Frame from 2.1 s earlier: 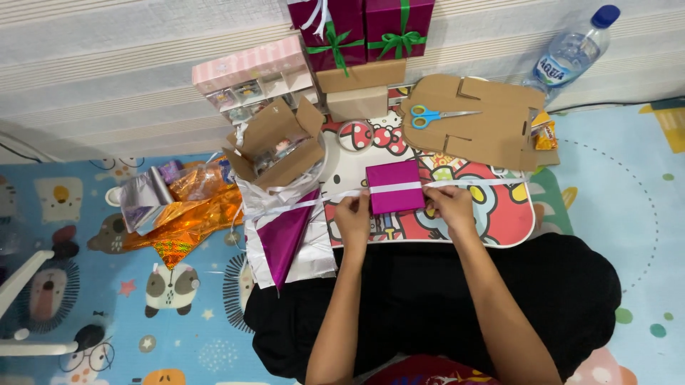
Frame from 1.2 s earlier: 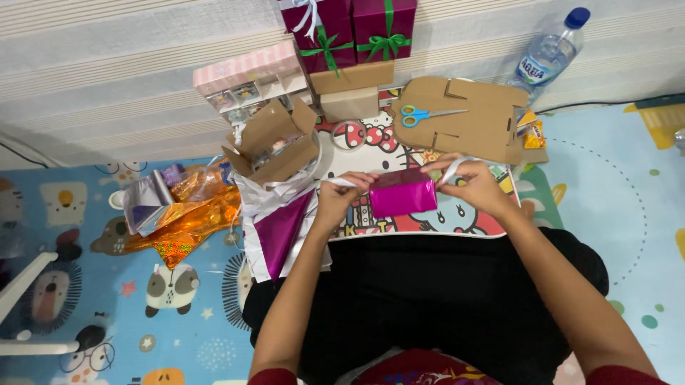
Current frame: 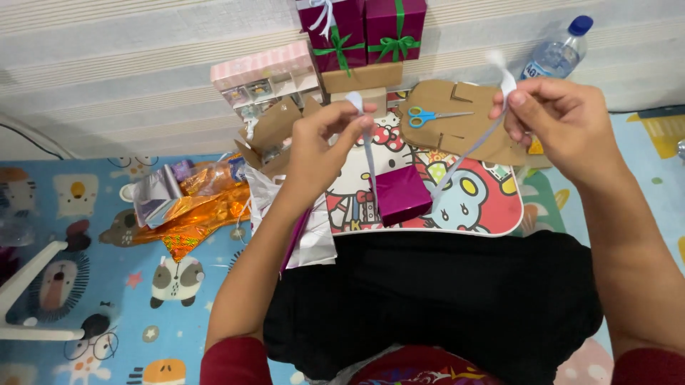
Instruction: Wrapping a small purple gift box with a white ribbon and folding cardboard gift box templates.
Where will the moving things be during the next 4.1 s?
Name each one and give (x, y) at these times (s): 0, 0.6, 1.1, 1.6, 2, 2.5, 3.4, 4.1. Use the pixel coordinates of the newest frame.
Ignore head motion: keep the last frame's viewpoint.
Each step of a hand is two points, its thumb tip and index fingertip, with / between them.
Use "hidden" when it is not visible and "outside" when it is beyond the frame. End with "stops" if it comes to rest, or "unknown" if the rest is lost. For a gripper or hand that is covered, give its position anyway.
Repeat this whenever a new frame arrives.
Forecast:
white ribbon: (452, 171) (450, 157) (436, 146) (428, 150) (419, 141) (414, 142) (406, 127) (419, 129)
left hand: (367, 124)/(373, 114) (408, 96)/(414, 76) (430, 101)/(433, 91) (426, 92)/(425, 78) (417, 81)/(413, 68) (421, 56)/(416, 45) (384, 19)/(380, 32) (425, 35)/(421, 23)
right hand: (513, 100)/(497, 100) (476, 75)/(469, 69) (445, 83)/(442, 69) (420, 95)/(432, 76) (432, 206)/(416, 158) (414, 222)/(402, 177) (417, 222)/(410, 173) (441, 138)/(419, 129)

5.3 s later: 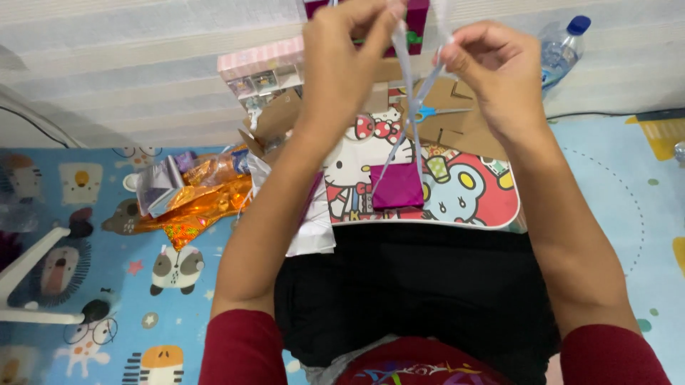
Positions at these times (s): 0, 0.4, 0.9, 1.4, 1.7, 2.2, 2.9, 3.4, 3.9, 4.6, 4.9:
white ribbon: (412, 112) (392, 166) (398, 183) (396, 182) (396, 180) (396, 188) (401, 189) (413, 183) (408, 184) (404, 182) (405, 177)
left hand: (399, 14)/(404, 1) (354, 8)/(358, 23) (387, 77)/(375, 47) (371, 160)/(364, 179) (373, 163)/(373, 161) (386, 158)/(378, 159) (388, 148)/(390, 141) (395, 156)/(396, 146) (388, 150)/(384, 138) (379, 156)/(381, 153) (377, 157)/(375, 159)
right hand: (441, 58)/(447, 46) (476, 195)/(478, 190) (430, 255)/(417, 241) (401, 202)/(413, 198) (411, 201)/(413, 198) (409, 215)/(410, 214) (410, 218)/(411, 217) (424, 208)/(423, 208) (427, 213)/(421, 212) (433, 202)/(431, 197) (430, 193)/(431, 189)

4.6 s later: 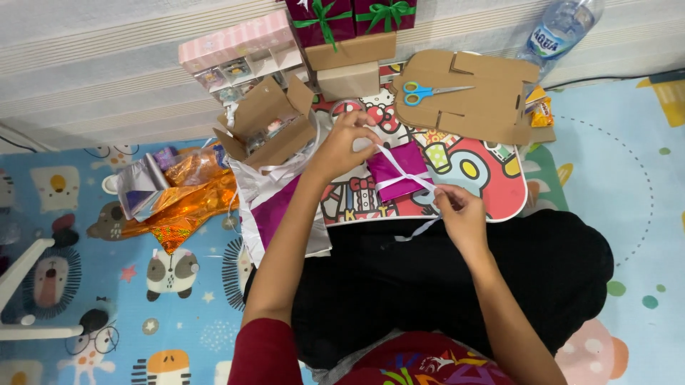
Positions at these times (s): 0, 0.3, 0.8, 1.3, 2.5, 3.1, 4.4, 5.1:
small purple gift box: (399, 171) (399, 170) (402, 170) (401, 170) (399, 173) (396, 194) (388, 184) (385, 185)
white ribbon: (406, 175) (406, 170) (407, 168) (403, 172) (401, 179) (398, 208) (402, 186) (399, 186)
left hand: (377, 149)/(378, 145) (375, 150)/(373, 152) (376, 151)/(378, 152) (383, 145)/(381, 140) (391, 146)/(389, 140) (391, 170)/(392, 167) (344, 202)/(345, 208) (359, 192)/(359, 190)
right hand: (438, 194)/(435, 188) (435, 185)/(434, 180) (437, 161)/(435, 155) (418, 207)/(416, 199) (407, 218)/(412, 208) (413, 225)/(414, 216) (441, 198)/(434, 181) (399, 213)/(397, 193)

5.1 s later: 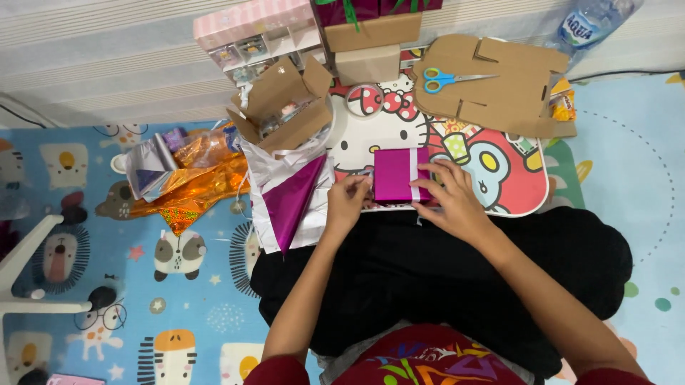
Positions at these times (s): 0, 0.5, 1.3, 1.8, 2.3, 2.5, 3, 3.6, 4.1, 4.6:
white ribbon: (413, 176) (414, 179) (417, 176) (417, 174) (411, 174) (412, 173) (416, 144) (411, 163) (404, 141) (406, 141)
left hand: (371, 182)/(370, 180) (369, 177)/(370, 173) (366, 168)/(365, 162) (352, 150)/(347, 138) (354, 136)/(350, 132) (369, 132)/(368, 129) (407, 119)/(409, 116) (389, 108)/(388, 103) (402, 113)/(392, 96) (404, 121)/(403, 113)
right hand: (413, 205)/(411, 184) (450, 202)/(443, 188) (467, 168)/(473, 150) (496, 134)/(503, 117) (485, 113)/(507, 88) (474, 107)/(515, 68) (419, 127)/(437, 84) (429, 102)/(443, 69) (400, 134)/(399, 118) (408, 126)/(419, 87)

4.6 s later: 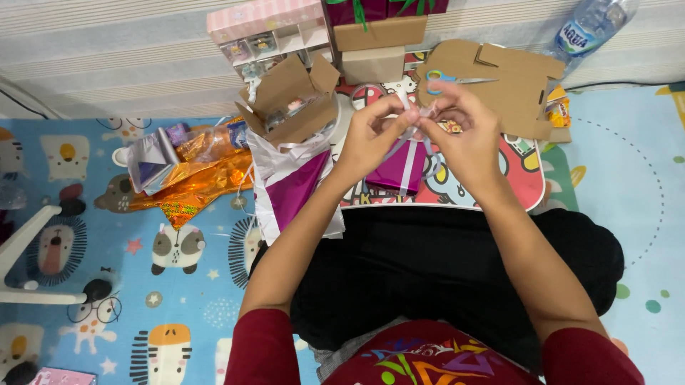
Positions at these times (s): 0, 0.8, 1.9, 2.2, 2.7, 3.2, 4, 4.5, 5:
small purple gift box: (398, 166) (389, 159) stops
white ribbon: (413, 137) (407, 156) (403, 153) (400, 147) (399, 140) (390, 145) (386, 151) stops
left hand: (412, 118)/(411, 111) (410, 123)/(408, 120) (401, 160)/(393, 158) (393, 160)/(388, 157) (372, 171)/(368, 169) (342, 186)/(331, 162) (366, 170)/(362, 167) (378, 172)/(377, 173) (394, 178)/(393, 178)
right hand: (415, 122)/(428, 85) (405, 161)/(402, 157) (415, 156)/(427, 147) (423, 137)/(415, 135) (433, 110)/(436, 101) (464, 111)/(459, 102) (403, 137)/(403, 135) stops

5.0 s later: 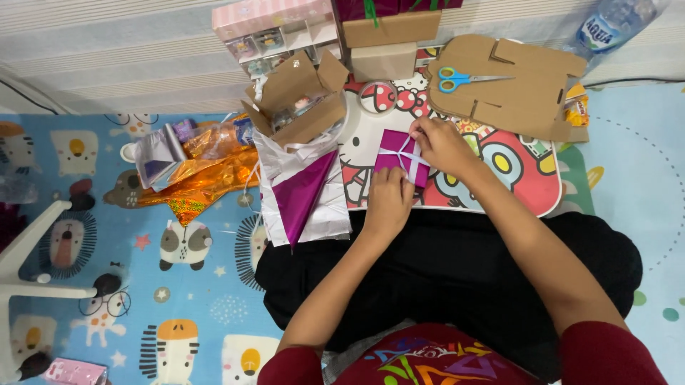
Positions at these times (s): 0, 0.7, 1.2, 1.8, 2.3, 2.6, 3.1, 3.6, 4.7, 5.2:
small purple gift box: (404, 158) (408, 160) (414, 164) (420, 167) (420, 169) (419, 170) (423, 166) (423, 170) stops
white ribbon: (401, 154) (409, 158) (416, 162) (421, 164) (426, 168) (425, 171) (426, 165) (425, 170) (426, 174) (425, 176)
left hand: (407, 180)/(405, 180) (405, 190)/(405, 189) (403, 196)/(401, 198) (423, 184)/(425, 186) (418, 170)/(422, 170) (413, 175)/(424, 173) (413, 175)/(428, 177) (414, 174)/(421, 167) (419, 179)/(415, 175) (405, 190)/(403, 190)
right hand: (416, 136)/(415, 133) (421, 137)/(420, 138) (421, 136)/(423, 137) (418, 142)/(421, 141) (447, 152)/(452, 151) (432, 171)/(425, 170) (426, 153)/(424, 144) (429, 165)/(422, 157) (437, 170)/(433, 161) (432, 162)/(436, 163)

